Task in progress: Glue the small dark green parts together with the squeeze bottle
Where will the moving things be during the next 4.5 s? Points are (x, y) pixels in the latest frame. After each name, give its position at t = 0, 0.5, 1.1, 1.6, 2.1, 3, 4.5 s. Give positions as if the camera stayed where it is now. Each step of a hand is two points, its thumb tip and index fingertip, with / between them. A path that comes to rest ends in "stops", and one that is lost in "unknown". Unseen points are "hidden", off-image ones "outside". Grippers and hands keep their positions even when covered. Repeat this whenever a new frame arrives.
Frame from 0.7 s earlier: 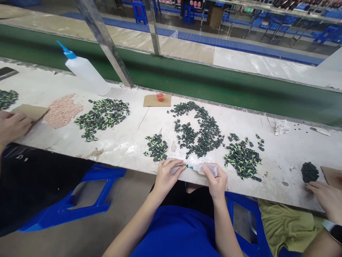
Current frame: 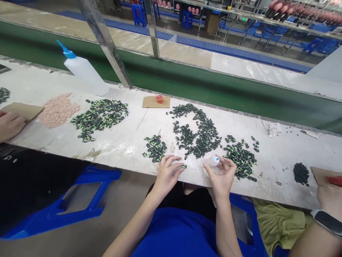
small squeeze bottle with blue tip: (212, 161) (212, 161) (212, 161) (212, 161) (212, 161) (212, 161) (205, 164)
dark green part with lime patch: (184, 166) (176, 165) (180, 164) (185, 167) (189, 172) (241, 164) hidden
small plain dark green part: hidden (186, 156) (182, 163) (186, 166) (190, 171) (241, 163) hidden
left hand: (182, 168)/(184, 166) (173, 165)/(175, 166) (176, 164)/(180, 162) (183, 167)/(186, 166) (185, 171)/(189, 172) (170, 160)/(171, 157) (183, 162)/(185, 157)
right hand: (207, 165)/(225, 161) (189, 159)/(182, 157) (185, 166)/(181, 160) (186, 169)/(187, 163) (191, 174)/(189, 177) (239, 166)/(237, 162) (206, 161)/(203, 165)

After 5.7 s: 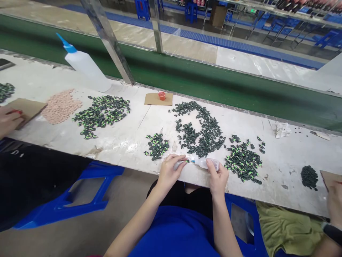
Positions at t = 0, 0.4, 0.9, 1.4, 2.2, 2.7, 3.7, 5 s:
small squeeze bottle with blue tip: (207, 163) (206, 164) (217, 162) (215, 160) stops
dark green part with lime patch: (188, 161) (188, 161) (187, 162) (187, 162) (187, 163) (190, 162) (191, 166) (193, 173)
small plain dark green part: hidden hidden hidden hidden (183, 151) (188, 162) (191, 166) (194, 174)
left hand: (185, 161)/(187, 157) (185, 162)/(187, 157) (181, 151)/(185, 149) (180, 144)/(183, 145) (178, 151)/(183, 152) (185, 160)/(187, 155) (190, 168)/(192, 167) (189, 171)/(195, 175)
right hand: (208, 160)/(206, 167) (207, 160)/(206, 168) (213, 165)/(224, 165) (209, 171)/(220, 171) (191, 166)/(188, 163) (195, 165)/(191, 164) (194, 170)/(192, 168) (194, 176)/(198, 171)

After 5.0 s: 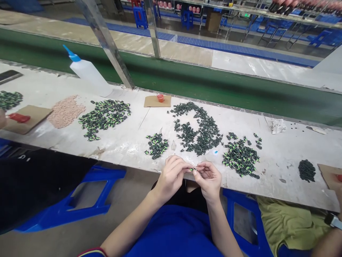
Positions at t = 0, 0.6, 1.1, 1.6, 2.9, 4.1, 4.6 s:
small squeeze bottle with blue tip: (212, 155) (212, 155) (212, 155) (212, 155) (207, 164) stops
dark green part with lime patch: (192, 169) (193, 171) (202, 175) hidden hidden hidden hidden
small plain dark green part: (192, 168) (193, 170) (202, 173) hidden hidden hidden hidden
left hand: (187, 166)/(193, 170) (187, 168)/(192, 171) (188, 168)/(193, 168) (166, 142)/(169, 141) (184, 163)/(186, 160) stops
right hand: (192, 171)/(197, 166) (191, 172)/(194, 165) (204, 177)/(205, 171) (221, 158)/(229, 150) (205, 161)/(204, 164) stops

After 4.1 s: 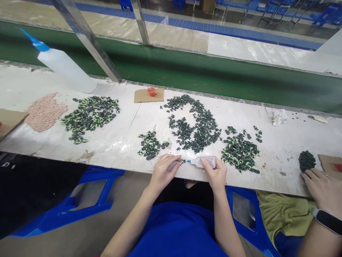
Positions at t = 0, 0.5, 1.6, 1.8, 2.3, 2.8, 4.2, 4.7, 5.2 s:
small squeeze bottle with blue tip: (204, 162) (204, 162) (213, 156) (213, 156) (213, 156) (213, 156) (213, 156) (213, 156) (215, 162)
dark green part with lime patch: (184, 161) (184, 161) (188, 162) (188, 162) (185, 162) (188, 165) (195, 174) hidden hidden
small plain dark green part: hidden hidden hidden (192, 164) (187, 162) (189, 165) (196, 173) hidden hidden
left hand: (180, 162)/(182, 158) (181, 162)/(182, 158) (189, 163)/(193, 167) (185, 163)/(189, 163) (181, 161)/(185, 161) (184, 167)/(188, 165) (191, 171)/(197, 173) (166, 146)/(168, 144) (171, 147)/(175, 149)
right hand: (202, 158)/(201, 161) (202, 159)/(202, 162) (196, 169)/(195, 168) (196, 166)/(193, 166) (189, 164)/(187, 163) (191, 168)/(189, 169) (196, 176)/(198, 174) (230, 160)/(240, 152) (207, 162)/(213, 156)

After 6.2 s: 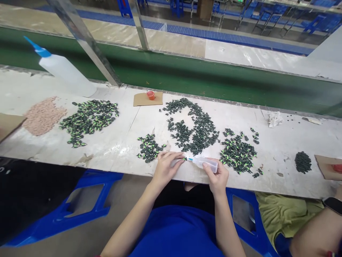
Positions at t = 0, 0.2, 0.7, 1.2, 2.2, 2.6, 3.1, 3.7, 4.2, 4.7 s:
dark green part with lime patch: (185, 158) (185, 159) (185, 159) (185, 159) (185, 159) (185, 160) (185, 160) (186, 163) (187, 168) (189, 172)
left hand: (183, 160)/(184, 154) (183, 160)/(183, 155) (183, 160)/(183, 156) (183, 160)/(183, 156) (181, 157)/(182, 153) (176, 142)/(180, 144) (190, 169)/(194, 169) (182, 161)/(187, 161) (183, 168)/(186, 168) (185, 173)/(189, 171)
right hand: (204, 163)/(204, 162) (203, 163)/(203, 163) (202, 163)/(202, 163) (203, 162)/(202, 162) (208, 163)/(215, 161) (203, 163)/(217, 156) (189, 173)/(192, 169) (192, 168)/(189, 163) (190, 170)/(186, 168) (192, 174)/(189, 173)

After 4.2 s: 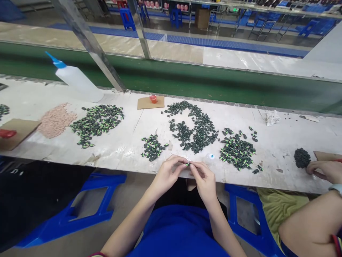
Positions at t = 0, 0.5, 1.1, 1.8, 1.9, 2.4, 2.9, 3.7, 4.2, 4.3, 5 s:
small squeeze bottle with blue tip: (208, 158) (208, 158) (208, 158) (208, 158) (209, 158) (212, 160) (203, 161) (201, 161) (202, 161) (202, 161) (218, 156)
left hand: (185, 164)/(188, 164) (187, 168)/(191, 167) (189, 169)/(192, 167) (166, 145)/(171, 145) (165, 145)/(171, 145) (186, 163)/(186, 162) (181, 162)/(182, 156) (182, 162)/(182, 156) (182, 162)/(182, 156) (182, 162)/(181, 156) (181, 155)/(182, 151)
right hand: (191, 166)/(188, 165) (193, 169)/(191, 169) (193, 170)/(191, 169) (221, 160)/(227, 153) (210, 162)/(217, 155) (209, 166)/(213, 161) (204, 160)/(204, 162) (202, 159)/(203, 165) (202, 159)/(202, 164) (203, 159)/(203, 164) (212, 159)/(225, 159)

